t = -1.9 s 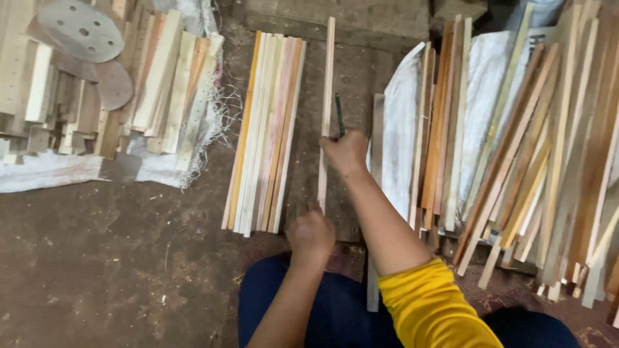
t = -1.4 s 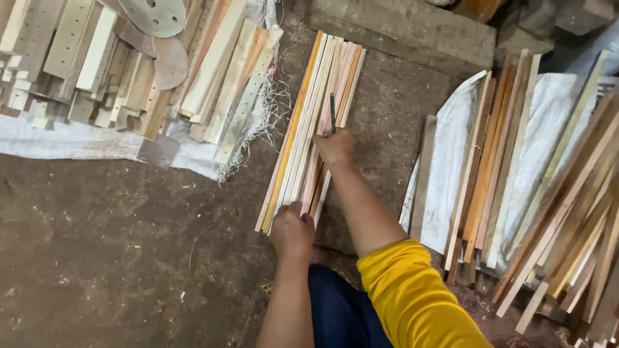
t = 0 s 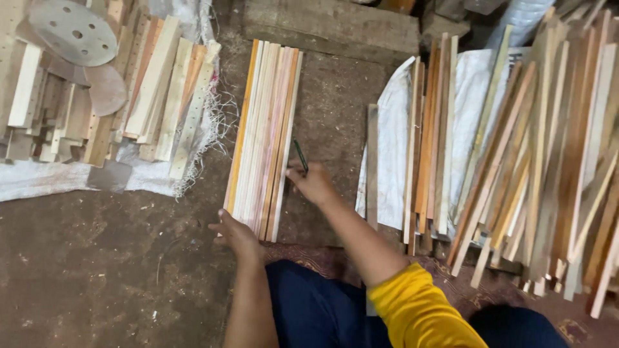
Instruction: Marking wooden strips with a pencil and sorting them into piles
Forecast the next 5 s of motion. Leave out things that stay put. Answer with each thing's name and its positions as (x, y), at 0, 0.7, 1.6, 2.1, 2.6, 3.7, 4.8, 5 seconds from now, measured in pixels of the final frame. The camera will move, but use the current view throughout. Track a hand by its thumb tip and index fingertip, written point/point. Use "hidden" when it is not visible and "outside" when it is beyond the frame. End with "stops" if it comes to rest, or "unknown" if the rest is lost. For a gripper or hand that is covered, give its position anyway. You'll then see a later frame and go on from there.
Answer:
dark green pencil: (301, 158) (406, 241) (478, 309) (412, 300) (440, 312) (413, 300) (416, 312) (414, 313)
long flat grey-brown ruler: (372, 205) (375, 223) (369, 217) (349, 216) (378, 215) (385, 217) (393, 210) (393, 212)
thin pale peach wooden strip: (412, 151) (412, 151) (431, 190) (389, 220) (399, 227) (386, 215) (391, 211) (391, 213)
left hand: (226, 213)/(218, 218) (373, 251)/(365, 246) (373, 247)/(362, 238) (355, 245)/(345, 235) (384, 250)/(372, 239) (383, 196)/(379, 190) (388, 197)/(380, 190) (387, 199)/(380, 192)
right hand: (292, 174)/(293, 168) (418, 257)/(421, 255) (451, 326)/(451, 321) (412, 326)/(410, 320) (429, 321)/(425, 335) (407, 321)/(409, 316) (398, 334)/(409, 320) (397, 333)/(408, 319)

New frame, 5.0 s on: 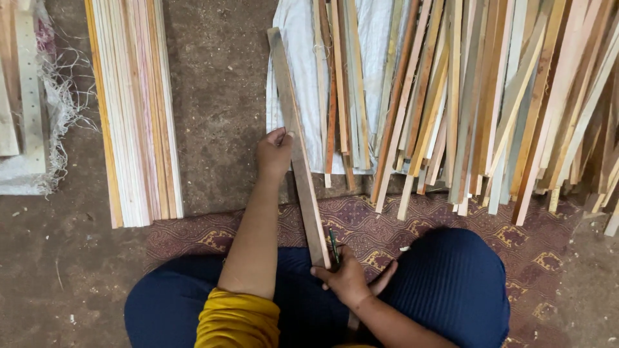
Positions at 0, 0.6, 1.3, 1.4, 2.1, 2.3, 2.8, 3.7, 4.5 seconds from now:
dark green pencil: (335, 248) (329, 248) (331, 249) (331, 249) (344, 248) (345, 249) (338, 249) (354, 99) (311, 49)
left hand: (289, 137)/(284, 131) (291, 137)/(287, 132) (295, 140)/(287, 131) (294, 140)/(285, 132) (294, 139)/(288, 133) (295, 139)/(288, 133) (296, 141)/(287, 133) (297, 137)/(282, 102) (295, 140)/(282, 109)
right hand: (316, 272)/(330, 255) (316, 272)/(333, 258) (317, 273)/(332, 255) (317, 274)/(333, 256) (322, 269)/(331, 259) (323, 268)/(331, 259) (317, 273)/(330, 255) (361, 80)/(325, 101) (291, 46)/(289, 45)

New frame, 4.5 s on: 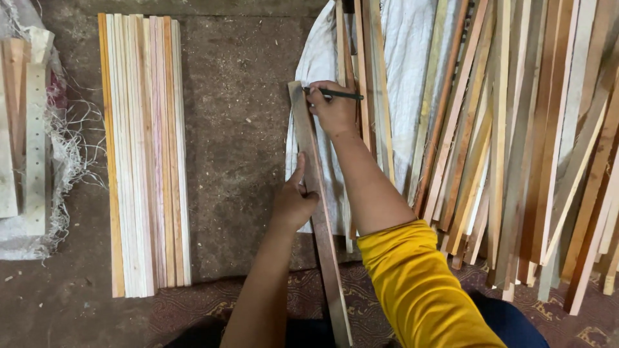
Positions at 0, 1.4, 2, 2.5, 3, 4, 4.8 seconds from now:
dark green pencil: (334, 93) (373, 315) outside (380, 306) (352, 180) (163, 72) (155, 78)
long flat grey-brown ruler: (318, 213) (317, 194) (314, 194) (302, 186) (297, 199) (302, 185) (302, 185)
thin pale peach wooden strip: (326, 213) (326, 199) (322, 202) (319, 199) (320, 195) (144, 108) (121, 108)
left hand: (315, 196)/(300, 158) (314, 194)/(297, 159) (307, 201)/(294, 168) (295, 192)/(285, 168) (338, 261)/(327, 264) (169, 233)/(156, 232) (161, 213)/(153, 214)
right hand: (312, 89)/(309, 87) (348, 298)/(343, 295) outside/(352, 347) (362, 319)/(352, 323) (336, 202)/(335, 196) (164, 113)/(182, 108) (150, 111)/(165, 108)

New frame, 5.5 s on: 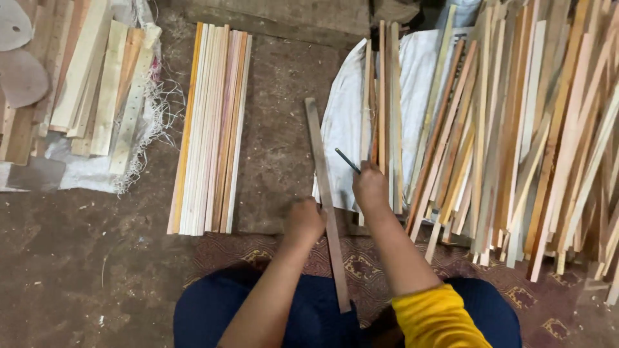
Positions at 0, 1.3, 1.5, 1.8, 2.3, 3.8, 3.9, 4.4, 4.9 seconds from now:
dark green pencil: (349, 162) (373, 232) (359, 271) (341, 278) (339, 275) (374, 286) (376, 288) stops
long flat grey-brown ruler: (327, 205) (324, 197) (335, 199) (336, 199) (330, 192) stops
thin pale cream wooden strip: (366, 130) (339, 199) (341, 203) (338, 198) (333, 192) hidden hidden (334, 193) (333, 193)
left hand: (323, 215)/(315, 214) (334, 216)/(323, 209) (341, 217)/(329, 208) (343, 221)/(336, 211) (336, 199)/(325, 186) (331, 182)/(325, 177) stops
right hand: (356, 173)/(361, 170) (358, 242)/(358, 250) (353, 289)/(362, 278) (353, 287)/(357, 281) (350, 280)/(358, 272) (366, 297)/(359, 298) (360, 295)/(359, 303) (357, 295)/(357, 303) (351, 299)/(355, 300)

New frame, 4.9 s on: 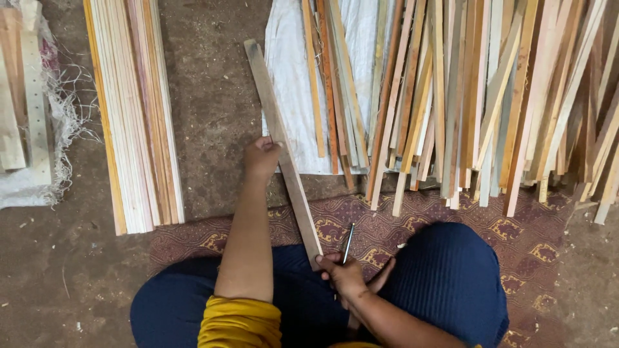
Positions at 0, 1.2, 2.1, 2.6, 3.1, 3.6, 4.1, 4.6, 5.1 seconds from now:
dark green pencil: (347, 246) (342, 245) (343, 243) (327, 228) (307, 54) (288, 55) (291, 71) (308, 130) (329, 197)
left hand: (277, 149)/(275, 142) (281, 151)/(277, 143) (281, 149)/(279, 144) (281, 147)/(279, 142) (280, 143)/(269, 115) (281, 147)/(272, 119) stops
right hand: (319, 261)/(324, 262) (321, 258)/(324, 259) (321, 259)/(324, 259) (319, 247)/(323, 248) (286, 42)/(282, 44) (267, 53)/(267, 49) (274, 75)/(271, 74) (288, 130)/(285, 128) (308, 195)/(305, 193)

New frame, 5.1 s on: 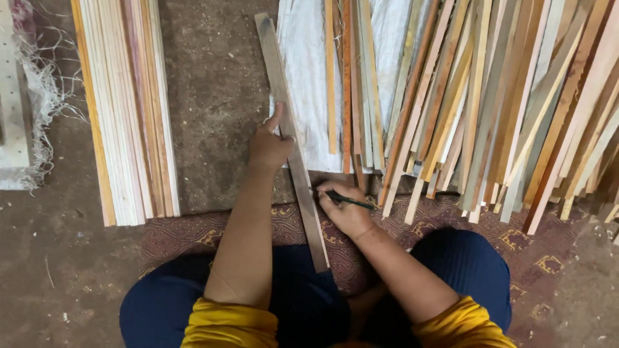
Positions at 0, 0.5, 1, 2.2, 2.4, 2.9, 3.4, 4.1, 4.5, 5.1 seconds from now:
dark green pencil: (345, 199) (357, 251) (357, 265) (354, 218) (350, 188) (282, 88) (224, 9) outside (129, 3) (314, 116)
long flat grey-brown ruler: (291, 143) (291, 143) (290, 144) (266, 147) (270, 147) (270, 139) stops
thin pale cream wooden strip: (299, 143) (299, 145) (298, 146) (299, 152) (299, 152) (297, 146) (206, 63) (107, 45) (108, 42) hidden
left hand: (289, 139)/(281, 107) (289, 143)/(279, 108) (288, 144)/(278, 111) (266, 150)/(257, 134) (267, 149)/(255, 131) (317, 213)/(313, 217) (234, 202)/(227, 199) (150, 160)/(140, 160) (149, 160)/(138, 159) (212, 170)/(211, 169)
right hand: (322, 195)/(319, 192) (332, 250)/(330, 249) (334, 267)/(333, 266) (340, 224)/(334, 228) (339, 200)/(329, 203) (286, 114)/(296, 111) (215, 51)/(226, 50) (121, 28)/(142, 29) (124, 32)/(136, 33) (331, 128)/(334, 127)

